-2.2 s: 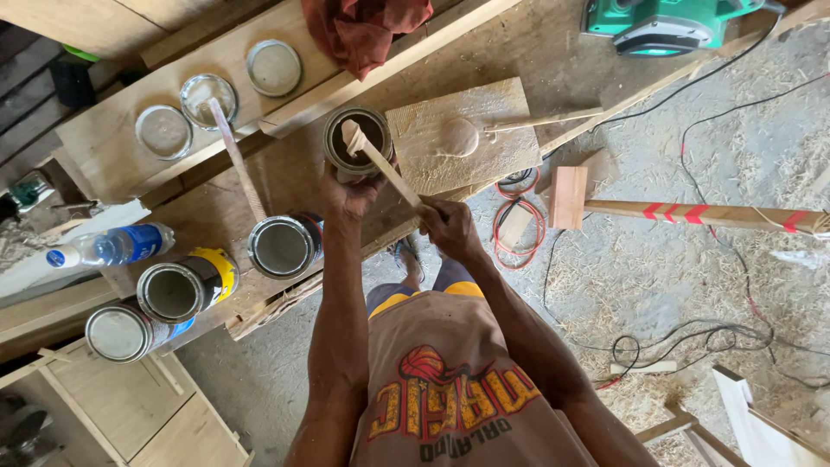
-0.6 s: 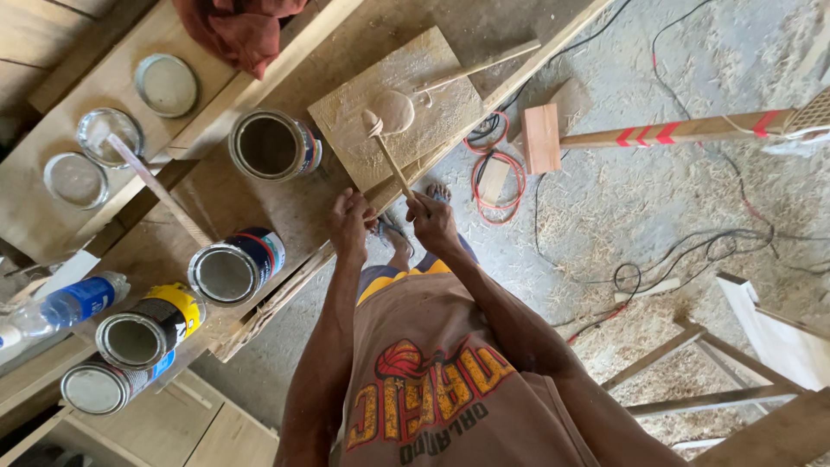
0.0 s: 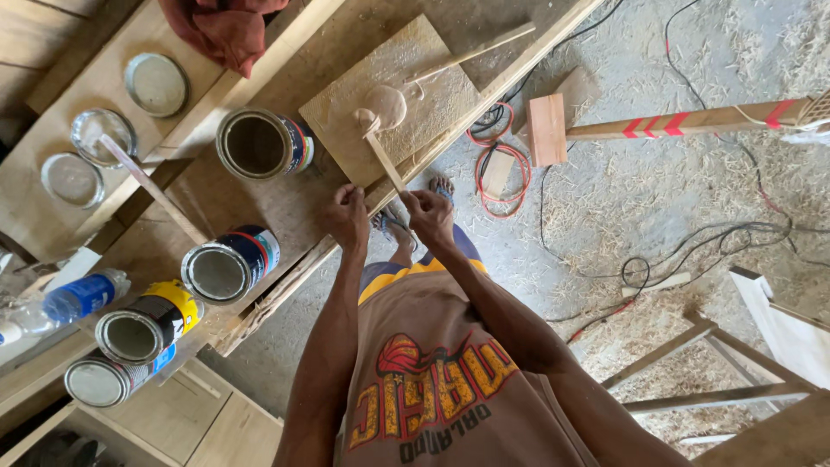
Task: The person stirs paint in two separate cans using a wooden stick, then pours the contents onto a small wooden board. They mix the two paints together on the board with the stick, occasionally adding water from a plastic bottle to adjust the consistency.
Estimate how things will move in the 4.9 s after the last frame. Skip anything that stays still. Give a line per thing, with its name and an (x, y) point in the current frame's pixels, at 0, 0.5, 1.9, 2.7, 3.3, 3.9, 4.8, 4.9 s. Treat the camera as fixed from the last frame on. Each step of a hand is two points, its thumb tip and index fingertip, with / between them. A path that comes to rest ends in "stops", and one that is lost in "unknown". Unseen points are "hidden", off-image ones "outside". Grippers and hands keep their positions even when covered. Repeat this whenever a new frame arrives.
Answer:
flat wooden stirring stick: (386, 163) (376, 161) (377, 179) (193, 95) (224, 48) stops
wooden stirring stick with whitish coated end: (153, 189) (153, 189) (153, 189) (153, 189) (198, 148) (192, 128) (297, 78) (260, 81)
dark paint can with red stripe and white back label: (230, 266) (230, 266) (230, 266) (230, 266) (230, 266) (232, 236) (187, 283) (193, 277)
left hand: (358, 178)/(356, 180) (357, 176)/(356, 178) (350, 177)/(350, 178) (105, 237)/(101, 226) (230, 269)/(281, 230) (211, 244)/(226, 216) (177, 313)/(189, 239) (178, 306)/(188, 231)
right hand: (397, 188)/(402, 192) (394, 189)/(388, 204) (402, 203)/(388, 215) (195, 113)/(169, 101) (79, 173)/(123, 168) (28, 143)/(59, 138) (288, 43)/(280, 38) (280, 30)/(267, 25)

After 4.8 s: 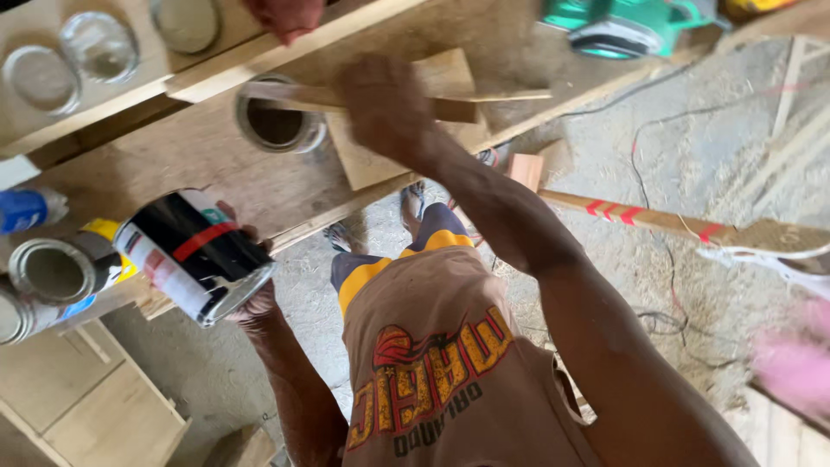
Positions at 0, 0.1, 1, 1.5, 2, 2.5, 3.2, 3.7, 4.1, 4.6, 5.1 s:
wooden stirring stick with whitish coated end: (331, 99) (299, 91) (481, 71) (429, 142) (482, 179) (391, 217) (350, 215) (347, 206) (344, 208) (320, 214) (331, 226)
dark paint can with red stripe and white back label: (195, 256) (206, 253) (356, 207) (420, 195) (350, 238) (310, 274) (294, 290) (293, 300) (273, 305) (261, 299) (268, 299)
left hand: (170, 278)/(205, 216) (174, 271)/(208, 209) (302, 224)/(323, 192) (355, 211)/(375, 189) (287, 236)/(314, 198) (236, 261)/(264, 216) (205, 288)/(233, 225) (191, 303)/(211, 224) (161, 312)/(181, 225) (143, 296)/(193, 211) (150, 290)/(186, 212)
right hand: (355, 96)/(350, 91) (355, 88)/(346, 81) (494, 70)/(499, 56) (449, 160)/(444, 157) (510, 240)/(506, 220) (403, 313)/(369, 284) (374, 318)/(380, 290) (378, 313)/(389, 288) (381, 320)/(384, 298) (354, 334)/(355, 306) (357, 325)/(362, 310)

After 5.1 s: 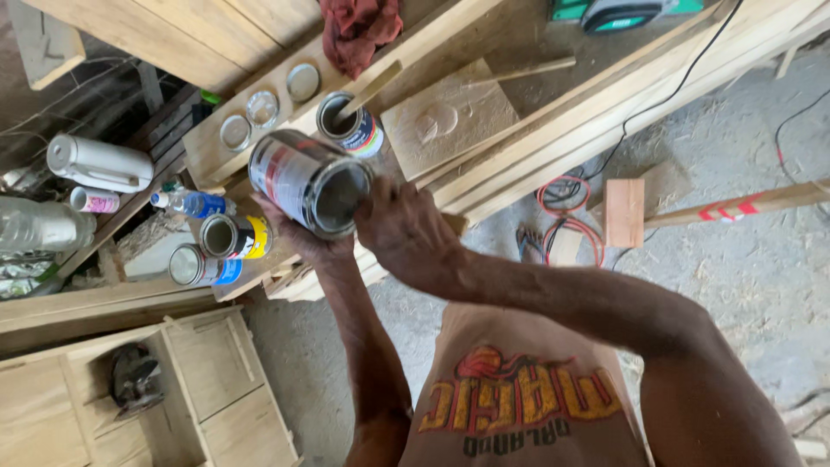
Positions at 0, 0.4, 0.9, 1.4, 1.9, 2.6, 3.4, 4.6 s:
wooden stirring stick with whitish coated end: (396, 211) (403, 210) (397, 210) (397, 200) (421, 168) (417, 198) (409, 158) (403, 163)
dark paint can with red stripe and white back label: (310, 183) (318, 177) (338, 183) (340, 180) (364, 165) (347, 184) (343, 190) (337, 194)
left hand: (258, 199)/(284, 158) (258, 191)/(276, 155) (283, 192)/(306, 162) (293, 196)/(316, 163) (321, 186)/(346, 147) (303, 205)/(317, 175) (299, 211)/(314, 181) (294, 219)/(304, 191)
right hand: (374, 220)/(376, 207) (393, 200)/(384, 172) (394, 220)/(399, 219) (418, 225)/(410, 199) (454, 175)/(438, 165) (420, 201)/(425, 209) (393, 178)/(389, 167) (392, 187)/(383, 168)

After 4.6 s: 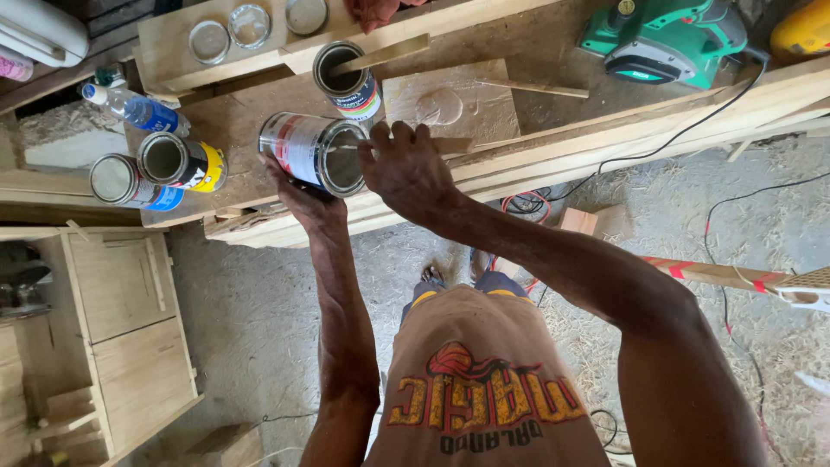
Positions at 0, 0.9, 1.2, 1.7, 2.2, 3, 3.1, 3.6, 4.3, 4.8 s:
wooden stirring stick with whitish coated end: (399, 147) (394, 190) (378, 201) (360, 172) (386, 147) (383, 187) (382, 185) (383, 180) (457, 154) (495, 155)
dark paint can with red stripe and white back label: (315, 153) (315, 163) (309, 166) (306, 162) (341, 143) (335, 158) (336, 157) (336, 154) (336, 171) (339, 171)
left hand: (260, 168)/(278, 138) (260, 177)/(281, 144) (258, 183)/(280, 148) (274, 166)/(295, 141) (299, 162)/(324, 122) (289, 176)/(315, 137) (292, 176)/(316, 139) (289, 173)/(314, 137) (307, 174)/(323, 154) (319, 160)/(333, 149)
right hand: (381, 169)/(377, 146) (370, 201)/(372, 197) (369, 216)/(367, 204) (388, 197)/(362, 168) (410, 152)/(398, 141) (375, 184)/(375, 204) (380, 181)/(371, 195) (383, 187)/(385, 189) (469, 162)/(457, 187) (500, 151)/(487, 172)

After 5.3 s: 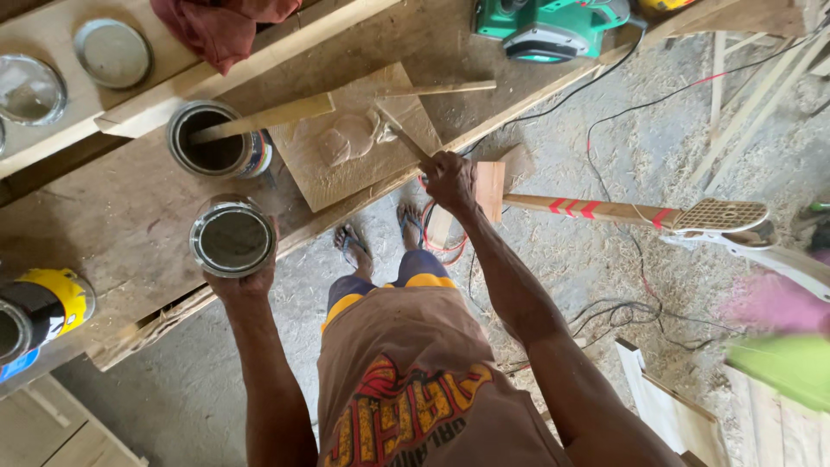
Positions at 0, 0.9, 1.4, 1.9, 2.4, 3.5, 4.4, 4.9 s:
wooden stirring stick with whitish coated end: (415, 148) (430, 143) (422, 136) (425, 131) (420, 132) (457, 127) (427, 106) (389, 228)
dark paint can with red stripe and white back label: (235, 237) (306, 216) (304, 216) (306, 215) (306, 218) (315, 194) (308, 224) (276, 242)
left hand: (201, 234)/(220, 213) (260, 232)/(284, 189) (260, 229)/(282, 185) (261, 231)/(285, 190) (262, 238)/(283, 198) (255, 209)/(270, 163) (269, 248)/(281, 204) (231, 284)/(225, 240)
right hand: (419, 161)/(429, 163) (435, 146)/(438, 139) (431, 140)/(422, 133) (438, 135)/(428, 127) (445, 153)/(425, 140) (473, 130)/(460, 118) (441, 111)/(426, 103) (388, 247)/(370, 228)

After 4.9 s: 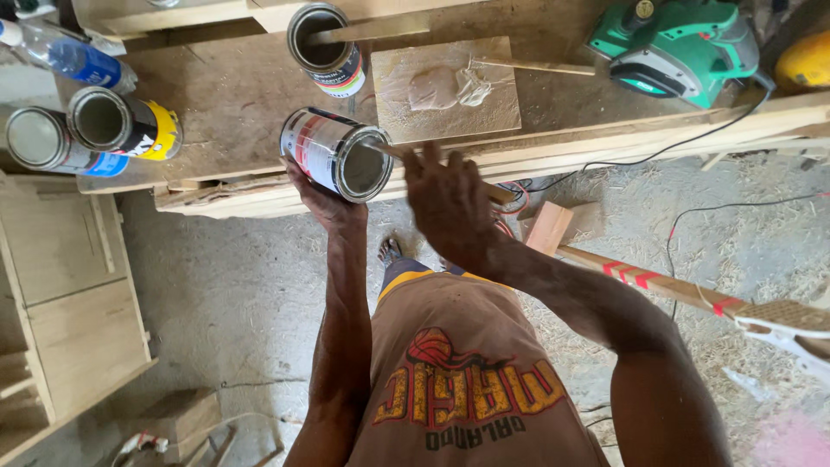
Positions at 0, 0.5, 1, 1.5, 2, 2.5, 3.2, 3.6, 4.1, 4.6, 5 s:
wooden stirring stick with whitish coated end: (434, 167) (376, 208) (341, 223) (337, 216) (355, 185) (383, 171) (353, 164) (330, 159) (490, 153) (501, 136) (499, 137)
dark paint can with red stripe and white back label: (336, 154) (286, 178) (263, 188) (278, 171) (294, 155) (334, 146) (300, 136) (299, 136) (294, 129) stops
left hand: (284, 168)/(297, 133) (234, 156)/(260, 127) (210, 162)/(246, 133) (227, 161)/(265, 133) (259, 142)/(282, 118) (309, 145)/(322, 123) (285, 128)/(309, 113) (291, 129)/(317, 122) (281, 164)/(312, 163) (424, 176)/(427, 177) (423, 169)/(427, 173)
right hand: (427, 185)/(418, 160) (369, 216)/(372, 206) (311, 236)/(314, 234) (325, 218)/(311, 210) (377, 216)/(381, 196) (399, 189)/(398, 182) (370, 180)/(369, 188) (343, 185)/(340, 174) (495, 162)/(497, 149) (517, 143)/(519, 135) (522, 138)/(518, 138)

